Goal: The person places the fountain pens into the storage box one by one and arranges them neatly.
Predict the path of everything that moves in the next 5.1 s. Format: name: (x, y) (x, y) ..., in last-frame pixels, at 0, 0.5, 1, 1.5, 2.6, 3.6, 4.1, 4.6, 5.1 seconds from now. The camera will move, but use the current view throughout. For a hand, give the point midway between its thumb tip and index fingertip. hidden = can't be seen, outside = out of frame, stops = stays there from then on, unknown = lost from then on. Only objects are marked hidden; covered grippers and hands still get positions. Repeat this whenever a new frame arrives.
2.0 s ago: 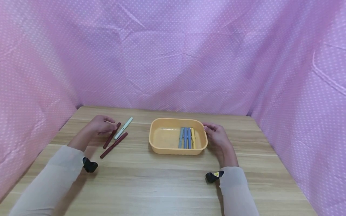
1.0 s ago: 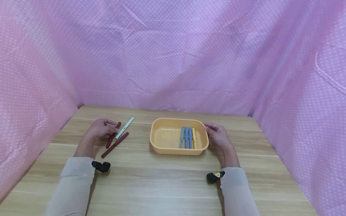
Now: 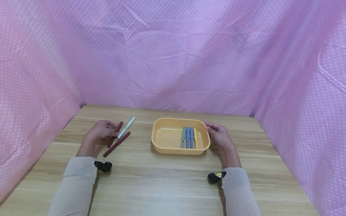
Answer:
dark red fountain pen: (115, 134) (114, 134) (114, 132) (114, 132) (112, 135) (112, 132) (112, 127) (113, 125) (115, 123)
left hand: (114, 131) (114, 133) (113, 131) (113, 129) (110, 132) (110, 131) (109, 126) (110, 124) (112, 121)

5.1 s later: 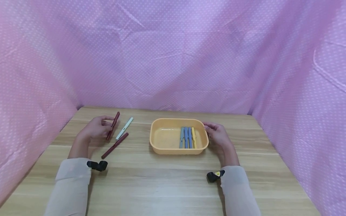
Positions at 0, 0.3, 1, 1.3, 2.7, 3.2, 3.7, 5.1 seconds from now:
dark red fountain pen: (113, 125) (115, 124) (120, 122) (123, 119) (153, 117) (164, 123) (175, 131) (176, 139)
left hand: (110, 124) (112, 122) (116, 119) (120, 117) (151, 116) (162, 121) (174, 130) (175, 140)

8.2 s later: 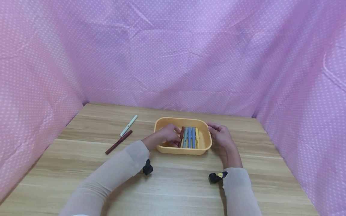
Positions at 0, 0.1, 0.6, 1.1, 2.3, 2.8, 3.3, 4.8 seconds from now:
left hand: (179, 138) (179, 139) (179, 137) (178, 132) (166, 115) (154, 112) (142, 113) (129, 121)

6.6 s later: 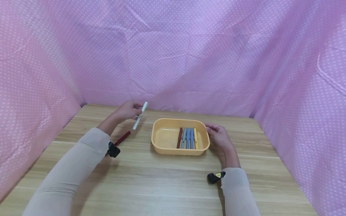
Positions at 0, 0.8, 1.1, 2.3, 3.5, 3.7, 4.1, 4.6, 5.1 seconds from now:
pale mint-white fountain pen: (141, 116) (149, 114) (152, 114) (165, 124) (175, 135) stops
left hand: (141, 109) (148, 108) (152, 108) (165, 117) (175, 129) (176, 132) (175, 131) (175, 132) (175, 135)

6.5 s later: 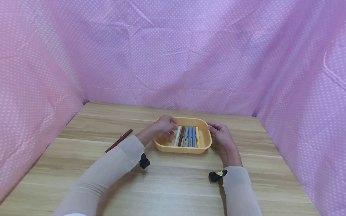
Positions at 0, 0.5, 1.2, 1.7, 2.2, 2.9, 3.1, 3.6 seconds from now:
left hand: (176, 127) (170, 117) (151, 115) (138, 119) (128, 126) (122, 134) (121, 135) (120, 137)

